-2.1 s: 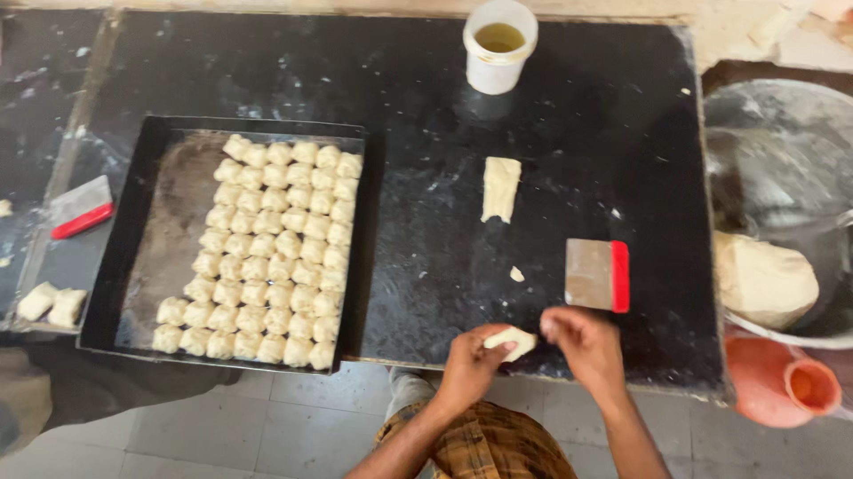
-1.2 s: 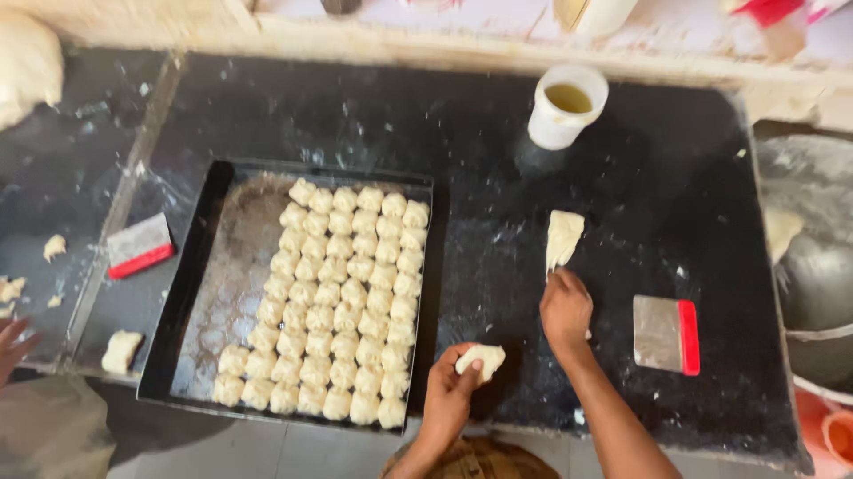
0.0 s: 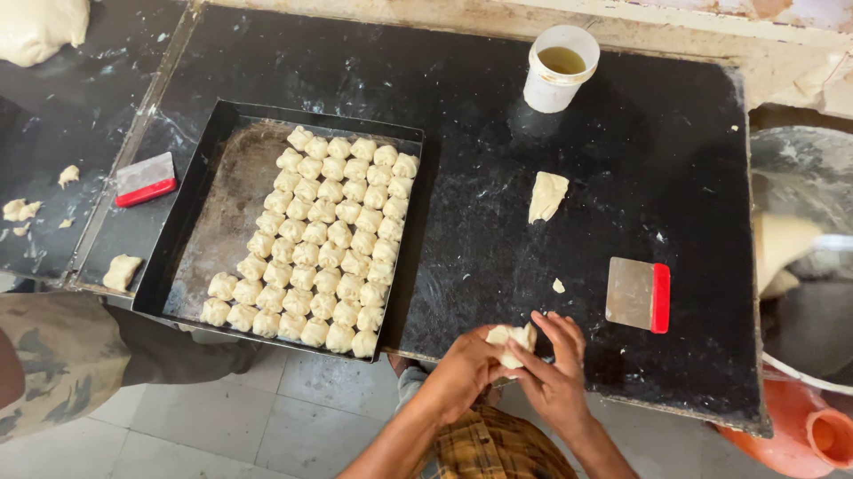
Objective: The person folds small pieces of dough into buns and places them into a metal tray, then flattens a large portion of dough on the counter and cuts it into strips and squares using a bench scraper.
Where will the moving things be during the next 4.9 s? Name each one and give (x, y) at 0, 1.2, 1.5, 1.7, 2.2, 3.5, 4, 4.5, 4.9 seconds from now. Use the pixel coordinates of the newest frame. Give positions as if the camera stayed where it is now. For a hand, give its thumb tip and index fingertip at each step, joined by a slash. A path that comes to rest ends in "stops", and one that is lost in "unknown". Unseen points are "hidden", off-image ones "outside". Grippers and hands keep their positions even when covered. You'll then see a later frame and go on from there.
small dough piece for a bun: (512, 342) (490, 323) (484, 311) (474, 299) (490, 311) (229, 266) stops
flat dough piece for a bun: (546, 196) (546, 196) (546, 196) (546, 196) (546, 196) (546, 196) (536, 200) (572, 313) (580, 334)
left hand: (503, 343)/(517, 335) (484, 319)/(489, 302) (491, 310)/(486, 291) (487, 300)/(479, 280) (485, 300)/(493, 287) (272, 319)/(284, 312) (422, 280)/(434, 275) (560, 296)/(568, 300) (563, 321)/(563, 307)
right hand: (509, 372)/(509, 345) (489, 358)/(514, 322) (500, 351)/(498, 339) (542, 327)/(536, 315) (497, 333)/(491, 322) (304, 207)/(302, 181) (540, 202)/(548, 192) (592, 320)/(594, 288) (609, 342)/(604, 326)

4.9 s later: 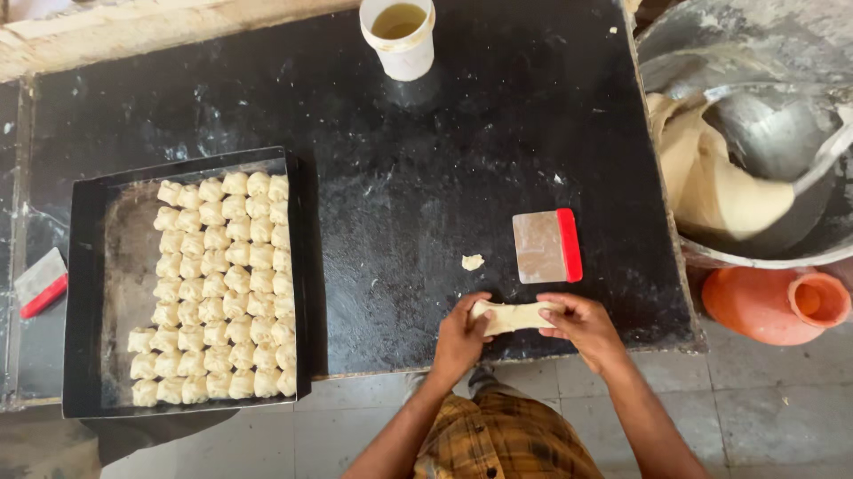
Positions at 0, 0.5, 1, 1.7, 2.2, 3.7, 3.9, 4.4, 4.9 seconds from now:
flat dough piece for a bun: (514, 317) (525, 318) (510, 315) (500, 315) (481, 319) (449, 328) (443, 323) (405, 352) (381, 356)
metal bench scraper with red handle: (548, 246) (548, 246) (540, 238) (558, 278) (516, 288) (607, 271) stops
left hand: (490, 313)/(489, 296) (492, 317)/(489, 304) (476, 320)/(473, 297) (467, 317)/(466, 300) (470, 319)/(471, 300) (441, 321)/(453, 308) (434, 318)/(443, 306) (402, 354)/(411, 323) (370, 349)/(391, 337)
right hand: (546, 316)/(540, 299) (493, 382)/(513, 312) (520, 258)/(576, 240) (554, 293)/(576, 284) (509, 304)/(528, 290) (520, 271)/(518, 245) (544, 265)/(534, 249) (419, 361)/(414, 333) (382, 376)/(371, 362)

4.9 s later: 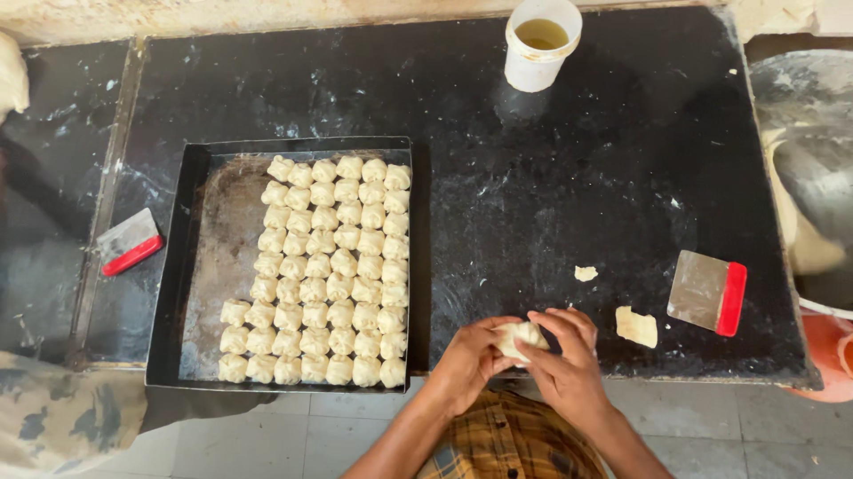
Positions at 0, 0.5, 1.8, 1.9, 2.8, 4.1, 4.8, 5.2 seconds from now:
flat dough piece for a bun: (520, 339) (520, 346) (513, 330) (480, 320) (239, 295) stops
small dough piece for a bun: (636, 326) (636, 326) (636, 326) (636, 326) hidden (556, 343) (526, 345) (499, 338)
left hand: (504, 332)/(524, 322) (526, 357)/(528, 342) (470, 323)/(488, 298) (422, 338)/(423, 307) (289, 367)/(303, 357) (550, 330)/(559, 331) (522, 349)/(516, 315) (488, 329)/(506, 322)
right hand: (522, 359)/(517, 343) (540, 349)/(530, 333) (522, 338)/(501, 313) (486, 319)/(466, 306) (270, 271)/(256, 248) (607, 276)/(616, 259) (544, 324)/(533, 307) (503, 360)/(498, 345)

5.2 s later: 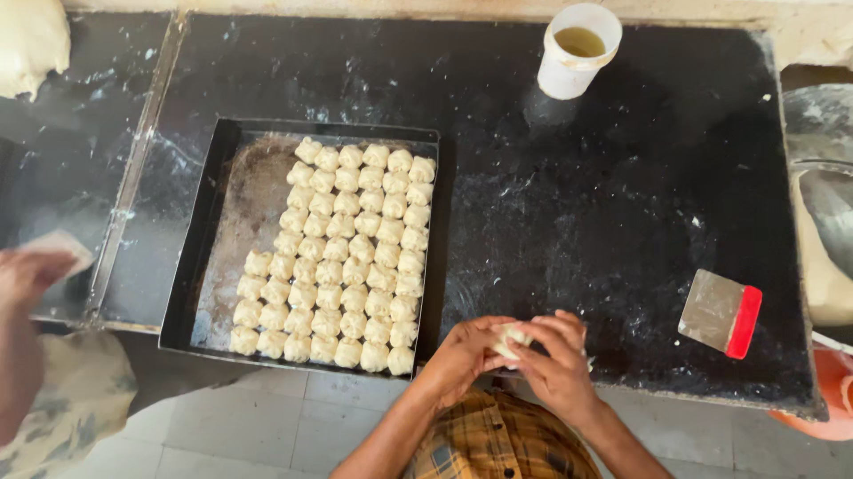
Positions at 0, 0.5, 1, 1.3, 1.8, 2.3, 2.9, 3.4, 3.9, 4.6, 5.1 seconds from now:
small dough piece for a bun: (510, 342) (492, 338) (462, 337) (410, 339) (259, 260) (281, 242) hidden hidden hidden hidden hidden
left hand: (501, 332)/(519, 327) (496, 353)/(492, 324) (456, 335)/(467, 323) (412, 349)/(413, 322) (267, 426)/(272, 401) outside outside/(479, 471) outside outside outside outside
right hand: (514, 363)/(510, 349) (512, 331)/(507, 312) (464, 363)/(455, 348) (414, 314)/(390, 303) (263, 263)/(251, 258) (330, 196)/(329, 186) (407, 320)/(403, 317) outside outside outside outside

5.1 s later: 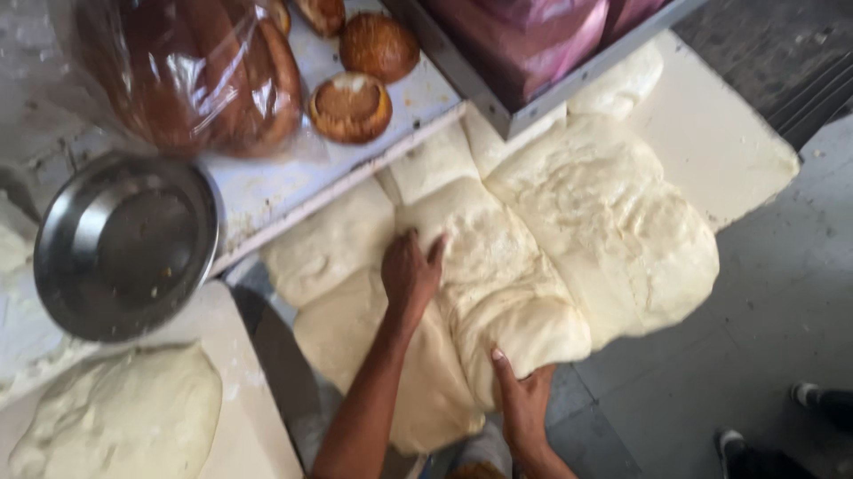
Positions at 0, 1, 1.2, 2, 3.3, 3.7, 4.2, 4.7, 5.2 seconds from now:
large portion of dough: (496, 286) (488, 293) (499, 326) (487, 345) outside outside outside hidden hidden
left hand: (449, 247)/(420, 245) (483, 243)/(453, 228) (505, 308)/(496, 277) (469, 298)/(471, 297) outside outside outside unknown
right hand: (500, 354)/(551, 335) (520, 335)/(518, 320) (524, 336)/(516, 323) (512, 352)/(521, 337) outside outside outside outside unknown

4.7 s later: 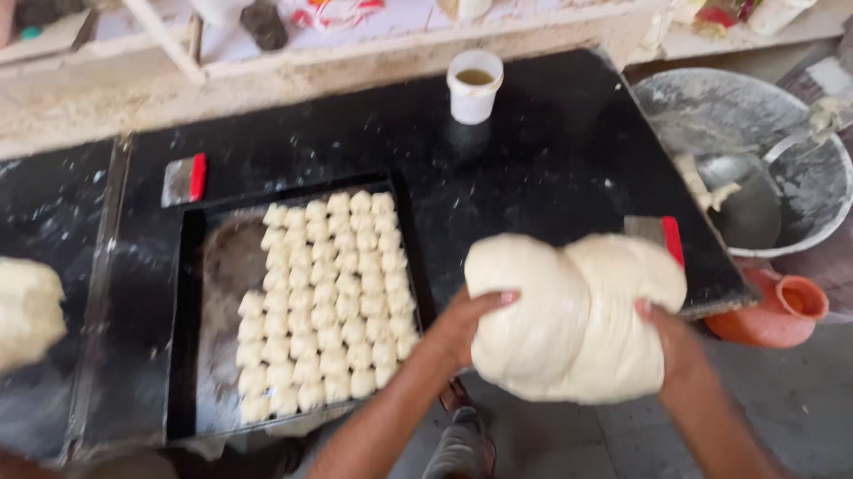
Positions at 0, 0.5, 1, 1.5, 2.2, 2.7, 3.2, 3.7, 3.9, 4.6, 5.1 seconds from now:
large portion of dough: (573, 317) (568, 170) (539, 195) (536, 216) (544, 216) (549, 196) (539, 190) (549, 191) (553, 204) (541, 201) (536, 184)
left hand: (512, 294)/(519, 272) (476, 176)/(502, 160) (507, 192)/(479, 159) (521, 182)/(519, 157) (547, 176)/(532, 145) (552, 215)/(541, 172) (553, 238)/(538, 208) (564, 211)/(534, 186) (553, 209)/(516, 182) (574, 248)/(543, 216) (541, 245)/(516, 221)
right hand: (642, 303)/(625, 290) (641, 210)/(627, 200) (582, 172)/(592, 144) (539, 183)/(528, 168) (585, 143)/(589, 128) (600, 200)/(603, 155) (623, 200)/(596, 187) (556, 212)/(552, 174) (567, 207)/(563, 174) (495, 181)/(492, 153) (431, 212)/(430, 168)

